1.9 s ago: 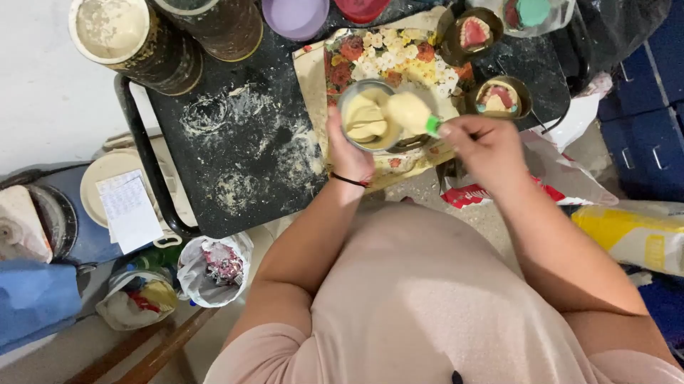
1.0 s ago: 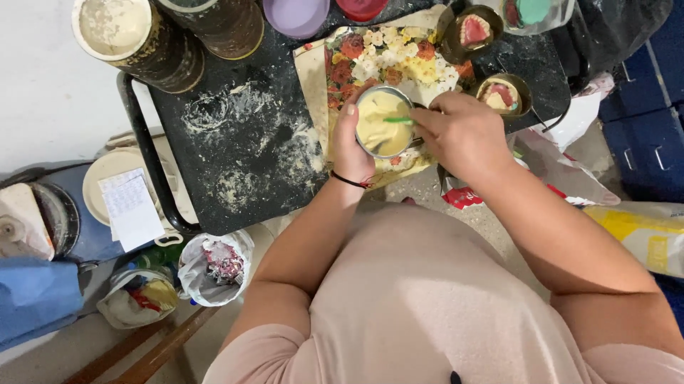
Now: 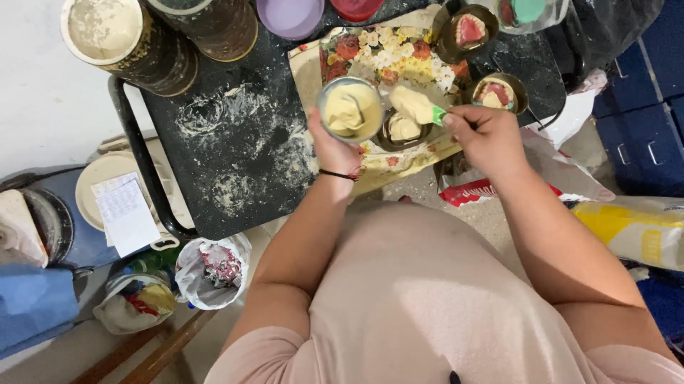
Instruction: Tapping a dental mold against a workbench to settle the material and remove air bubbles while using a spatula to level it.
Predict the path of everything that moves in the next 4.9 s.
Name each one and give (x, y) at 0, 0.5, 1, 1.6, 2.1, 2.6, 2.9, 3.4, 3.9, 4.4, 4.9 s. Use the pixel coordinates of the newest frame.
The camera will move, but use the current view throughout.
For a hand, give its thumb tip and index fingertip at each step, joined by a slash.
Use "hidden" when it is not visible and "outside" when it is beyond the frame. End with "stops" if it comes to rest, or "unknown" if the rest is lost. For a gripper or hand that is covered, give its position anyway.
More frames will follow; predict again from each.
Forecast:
metal cup of yellow plaster: (351, 109) (354, 109) (384, 117) (373, 111) (342, 104) (343, 109) (347, 111) (352, 110) (327, 129) (281, 159) (261, 132)
green plastic spatula: (437, 114) (435, 119) (402, 113) (390, 144) (435, 119) (432, 120) (433, 124) (441, 113) (414, 124) (345, 150) (304, 100)
left hand: (312, 108)/(336, 92) (312, 103)/(334, 86) (358, 105)/(363, 83) (345, 108)/(352, 81) (296, 105)/(316, 79) (293, 110)/(316, 84) (296, 110)/(321, 82) (311, 100)/(330, 77) (281, 117)/(316, 107) (235, 151)/(253, 133) (239, 148)/(237, 134)
right hand: (448, 117)/(445, 114) (449, 122)/(449, 112) (423, 122)/(419, 110) (394, 155)/(391, 144) (446, 118)/(444, 113) (448, 120)/(438, 119) (446, 128)/(438, 127) (463, 121)/(458, 111) (438, 125)/(423, 123) (360, 147)/(366, 148) (297, 109)/(296, 118)

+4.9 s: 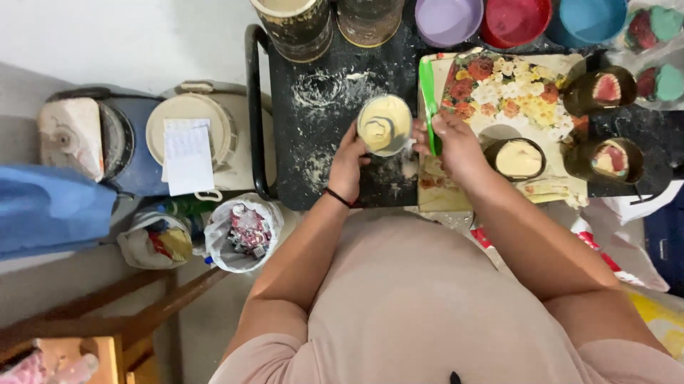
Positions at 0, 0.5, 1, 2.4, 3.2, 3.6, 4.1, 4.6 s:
green plastic spatula: (430, 107) (386, 117) (400, 118) stops
left hand: (368, 133)/(359, 119) (393, 172)/(394, 168) (486, 160)/(472, 156) (508, 144)/(486, 140) (509, 142)/(489, 137) (517, 142)/(489, 133) (514, 141)/(490, 134) (513, 143)/(481, 133)
right hand: (435, 114)/(425, 122) (435, 129)/(432, 108) (547, 159)/(538, 158) (550, 161)/(543, 161) (552, 162)/(545, 161) (554, 160)/(547, 159) (556, 158)/(547, 158) (546, 159)/(539, 157)

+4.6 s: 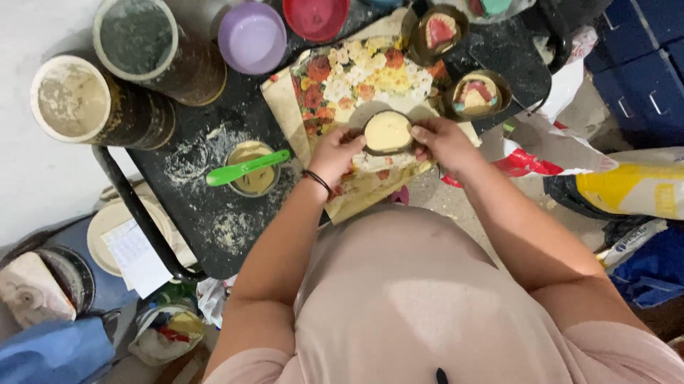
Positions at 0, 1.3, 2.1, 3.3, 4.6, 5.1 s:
left hand: (367, 135)/(346, 132) (261, 200)/(215, 160) (280, 181)/(236, 140) (287, 183)/(232, 141) (304, 176)/(254, 136) (369, 145)/(354, 137)
right hand: (411, 129)/(412, 125) (279, 174)/(277, 182) (345, 182)/(325, 181) (315, 183)/(298, 182) (405, 136)/(393, 104) (416, 134)/(416, 128)

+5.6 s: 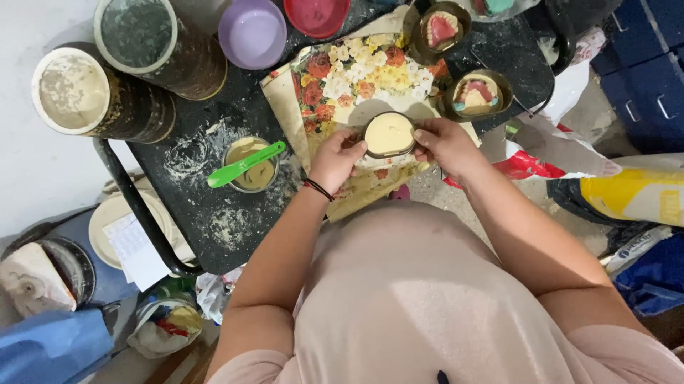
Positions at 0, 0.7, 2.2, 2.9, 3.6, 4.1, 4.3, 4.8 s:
brass dental mold with yellow plaster: (389, 134) (388, 134) (387, 132) (385, 133) (374, 145) stops
left hand: (366, 141)/(355, 136) (366, 140)/(356, 135) (366, 140)/(355, 138) (365, 142)/(351, 136) (240, 176)/(203, 156) (269, 179)/(228, 135) (276, 177)/(228, 136) (277, 178)/(235, 132)
right hand: (414, 133)/(414, 127) (414, 132)/(414, 126) (414, 129)/(414, 125) (414, 129)/(414, 127) (338, 119)/(353, 133) (281, 185)/(263, 184) (305, 178)/(270, 181) (329, 167)/(315, 170)

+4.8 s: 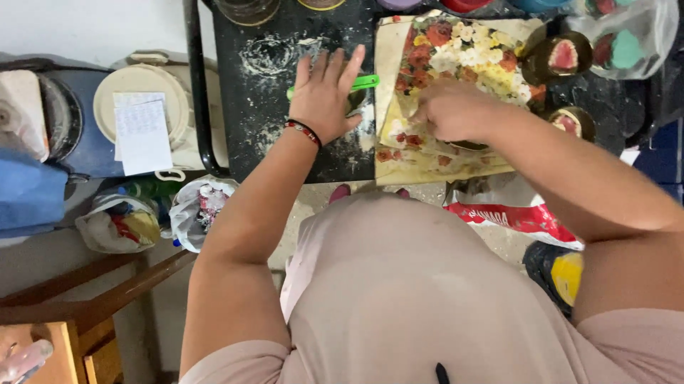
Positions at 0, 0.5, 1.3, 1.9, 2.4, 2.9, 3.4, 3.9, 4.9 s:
brass dental mold with yellow plaster: (466, 140) (466, 140) (466, 140) (466, 140) (466, 140) (466, 140) (481, 127) stops
left hand: (362, 117)/(360, 49) (364, 118)/(363, 51) (368, 120)/(356, 46) (365, 115)/(356, 49) (370, 114)/(359, 49) (437, 127)/(437, 79) (467, 121)/(448, 115) stops
right hand: (429, 127)/(409, 125) (498, 154)/(496, 170) (371, 124)/(353, 106) (395, 143)/(357, 111) (387, 140)/(367, 105) (534, 135)/(530, 116) (504, 136)/(499, 133) (505, 138)/(500, 135) (508, 139)/(501, 138)

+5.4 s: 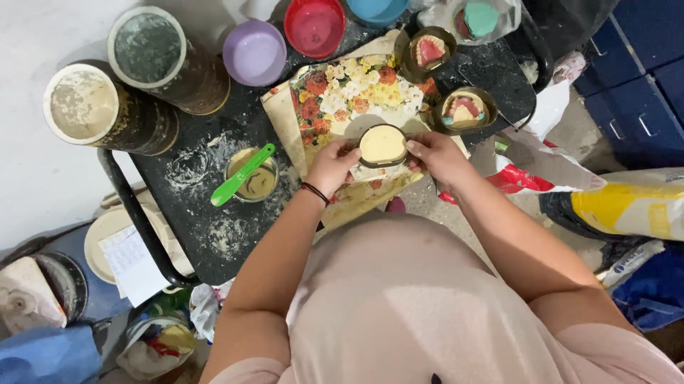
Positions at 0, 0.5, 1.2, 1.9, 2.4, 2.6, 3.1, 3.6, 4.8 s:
brass dental mold with yellow plaster: (383, 145) (382, 146) (380, 144) (366, 152) stops
left hand: (360, 149)/(351, 148) (362, 150)/(355, 150) (359, 147)/(352, 147) (270, 175)/(249, 154) (259, 202)/(214, 158) (276, 188)/(222, 147) (282, 186)/(225, 145) (278, 184)/(233, 143) (282, 185)/(226, 145)
right hand: (408, 143)/(407, 142) (406, 143)/(405, 143) (404, 141)/(402, 140) (361, 122)/(387, 130) (273, 181)/(280, 196) (289, 189)/(273, 187) (283, 199)/(252, 182) (346, 194)/(335, 184) (278, 207)/(256, 183)

